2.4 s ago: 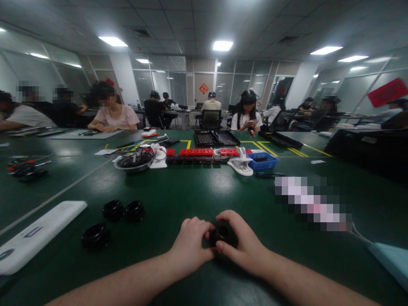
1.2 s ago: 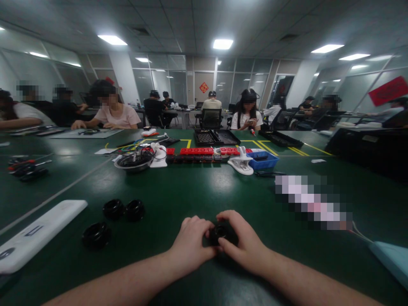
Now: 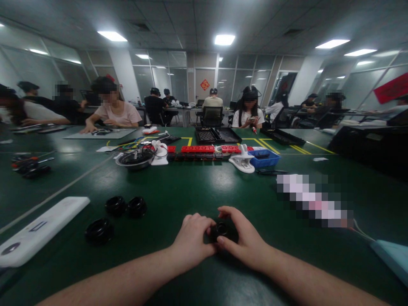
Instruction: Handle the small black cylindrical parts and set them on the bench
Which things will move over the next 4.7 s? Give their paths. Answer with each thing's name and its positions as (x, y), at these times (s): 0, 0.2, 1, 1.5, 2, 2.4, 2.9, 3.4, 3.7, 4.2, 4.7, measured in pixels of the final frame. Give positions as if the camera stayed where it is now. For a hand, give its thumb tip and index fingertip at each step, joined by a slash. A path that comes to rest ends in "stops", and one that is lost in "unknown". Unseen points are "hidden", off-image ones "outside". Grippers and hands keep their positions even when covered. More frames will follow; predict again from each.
right hand: (221, 238)/(218, 211) (223, 236)/(217, 216) (220, 242)/(215, 213) (225, 241)/(215, 215) (226, 231)/(219, 215) (220, 237)/(218, 216) (221, 237)/(219, 210) (222, 240)/(218, 210) (224, 235)/(219, 212) (222, 236)/(219, 215) (222, 238)/(219, 215)

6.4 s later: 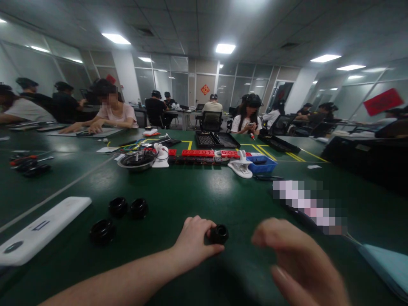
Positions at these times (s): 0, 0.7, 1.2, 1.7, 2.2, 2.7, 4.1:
right hand: (252, 244)/(247, 226) (228, 233)/(221, 219) (227, 236)/(221, 216) (225, 240)/(221, 216) (225, 239)/(222, 213) (223, 242)/(220, 214) (223, 241)/(223, 209)

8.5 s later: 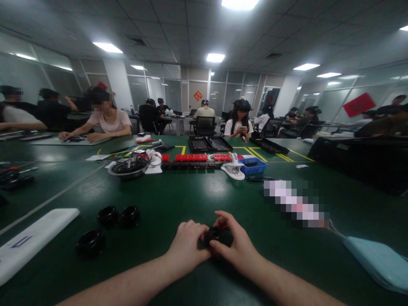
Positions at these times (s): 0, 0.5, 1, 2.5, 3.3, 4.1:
black cylindrical ring part: (213, 237) (214, 237) (214, 237) (214, 236) (136, 241) hidden
small black cylindrical insert: (215, 233) (216, 233) (216, 234) (216, 232) (220, 226) (217, 231)
left hand: (212, 250)/(208, 243) (212, 249)/(208, 242) (211, 249)/(208, 242) (215, 250)/(209, 243) (139, 249)/(131, 238) (139, 250)/(131, 241)
right hand: (217, 242)/(215, 214) (215, 244)/(215, 211) (215, 247)/(215, 210) (217, 238)/(216, 215) (221, 230)/(223, 210) (219, 235)/(219, 214)

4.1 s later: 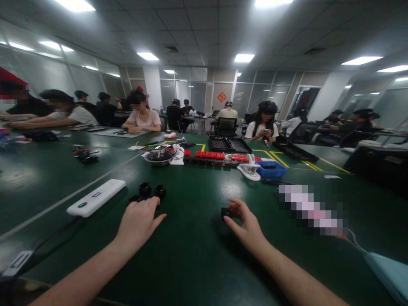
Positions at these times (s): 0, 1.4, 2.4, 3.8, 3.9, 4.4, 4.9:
black cylindrical ring part: hidden (153, 205) (152, 205) hidden hidden (227, 188) (227, 189)
black cylindrical ring part: (145, 190) (145, 190) (145, 190) (216, 177) (219, 178) (217, 178) (216, 175)
black cylindrical ring part: (159, 192) (159, 192) (159, 192) (225, 180) stops
left hand: (166, 214)/(161, 207) (158, 200)/(154, 192) (120, 184)/(123, 179) (217, 176)/(215, 174) (221, 177)/(218, 174) (210, 177)/(206, 163) (215, 182)/(217, 171)
right hand: (227, 216)/(229, 200) (222, 232)/(216, 218) (202, 219)/(205, 198) (222, 176)/(224, 173) (226, 176)/(227, 173) (232, 177)/(234, 174) (233, 179)/(235, 176)

